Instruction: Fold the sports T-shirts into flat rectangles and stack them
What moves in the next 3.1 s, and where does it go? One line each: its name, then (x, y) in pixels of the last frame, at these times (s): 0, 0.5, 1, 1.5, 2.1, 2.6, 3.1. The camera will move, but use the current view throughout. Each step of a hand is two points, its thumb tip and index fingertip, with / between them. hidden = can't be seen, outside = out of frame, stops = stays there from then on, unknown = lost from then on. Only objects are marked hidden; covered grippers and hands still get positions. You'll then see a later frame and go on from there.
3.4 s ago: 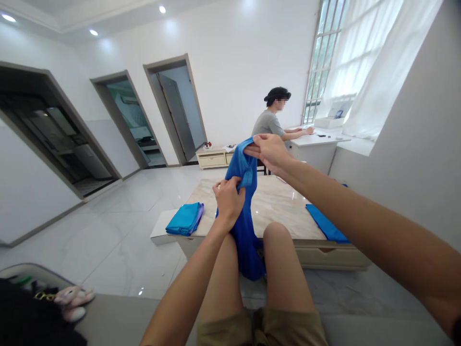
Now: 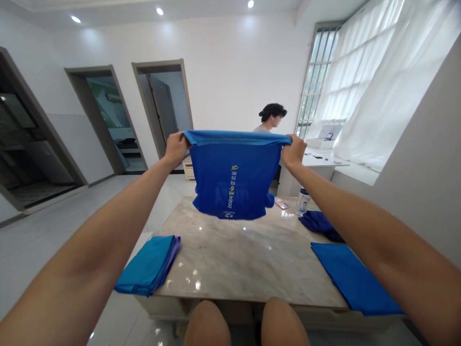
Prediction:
blue Yantai marathon T-shirt: (234, 174) (233, 223) (239, 244) (238, 251) (238, 251) (238, 259) (239, 269)
left hand: (187, 136)/(191, 140) (195, 243)/(204, 238) (193, 284)/(201, 286) (201, 269)/(207, 262) (219, 264)/(218, 250) (215, 289)/(217, 271) (212, 281)/(213, 272)
right hand: (287, 146)/(282, 137) (286, 244)/(275, 241) (296, 282)/(287, 283) (278, 261)/(273, 254) (260, 266)/(261, 250) (266, 286)/(266, 267) (273, 282)/(267, 267)

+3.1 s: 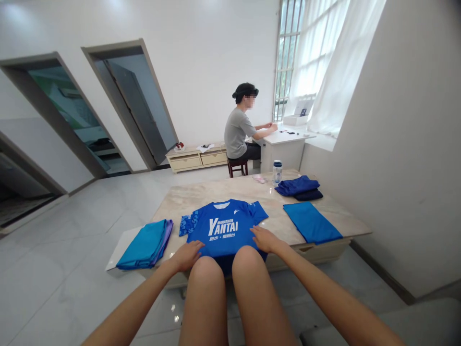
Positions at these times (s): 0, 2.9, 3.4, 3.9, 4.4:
right hand: (253, 237)/(248, 228) (280, 220)/(282, 224) (245, 210)/(246, 219) (246, 233)/(247, 222) (246, 233)/(247, 222)

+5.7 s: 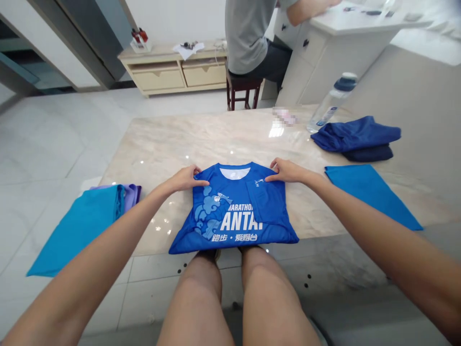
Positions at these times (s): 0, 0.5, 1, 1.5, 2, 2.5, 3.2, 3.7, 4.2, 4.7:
blue Yantai marathon T-shirt: (234, 211) (232, 206) (227, 155) (233, 186) (233, 189) (239, 188) (231, 189) (243, 201) (234, 200) (225, 199)
left hand: (208, 183)/(200, 174) (199, 169)/(192, 167) (177, 89)/(169, 95) (188, 204)/(195, 203) (186, 218)/(190, 219) (244, 207)/(247, 206) (289, 205)/(283, 198) (306, 239)/(300, 227) (269, 229)/(271, 229) (226, 213)/(222, 216)
right hand: (265, 181)/(270, 168) (259, 162)/(263, 156) (253, 69)/(259, 71) (285, 182)/(277, 185) (288, 202)/(287, 203) (291, 184)/(289, 181) (291, 194)/(294, 197) (283, 181)/(292, 187) (279, 169)/(282, 172) (233, 152)/(233, 158)

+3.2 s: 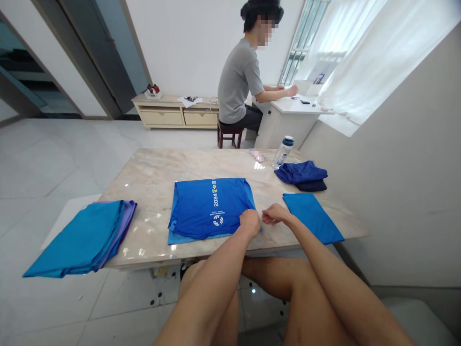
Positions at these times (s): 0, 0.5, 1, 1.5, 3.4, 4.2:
blue Yantai marathon T-shirt: (214, 209) (223, 218) (215, 216) (208, 215) (207, 218) (200, 216)
left hand: (258, 222)/(254, 217) (266, 246)/(264, 238) (239, 237)/(241, 238) (208, 225)/(204, 226) (180, 241)/(178, 237) (176, 241)/(172, 237)
right hand: (261, 214)/(263, 217) (255, 203)/(261, 209) (250, 194)/(253, 196) (217, 179)/(217, 184) (203, 188)/(204, 185) (209, 250)/(219, 242)

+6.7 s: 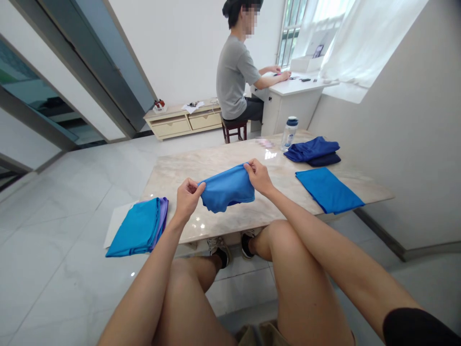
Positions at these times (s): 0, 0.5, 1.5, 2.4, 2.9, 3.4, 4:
blue Yantai marathon T-shirt: (227, 188) (232, 210) (235, 214) (140, 225) (89, 236) (133, 232) (132, 227)
left hand: (206, 183)/(197, 189) (211, 210)/(208, 209) (218, 210)/(211, 209) (125, 202)/(113, 207) (58, 211)/(49, 216) (105, 248)/(99, 253) (149, 220)/(145, 209)
right hand: (243, 164)/(245, 169) (244, 193)/(242, 194) (247, 204)/(246, 192) (219, 195)/(220, 196) (217, 199)/(218, 199) (197, 211)/(194, 205) (204, 212)/(203, 211)

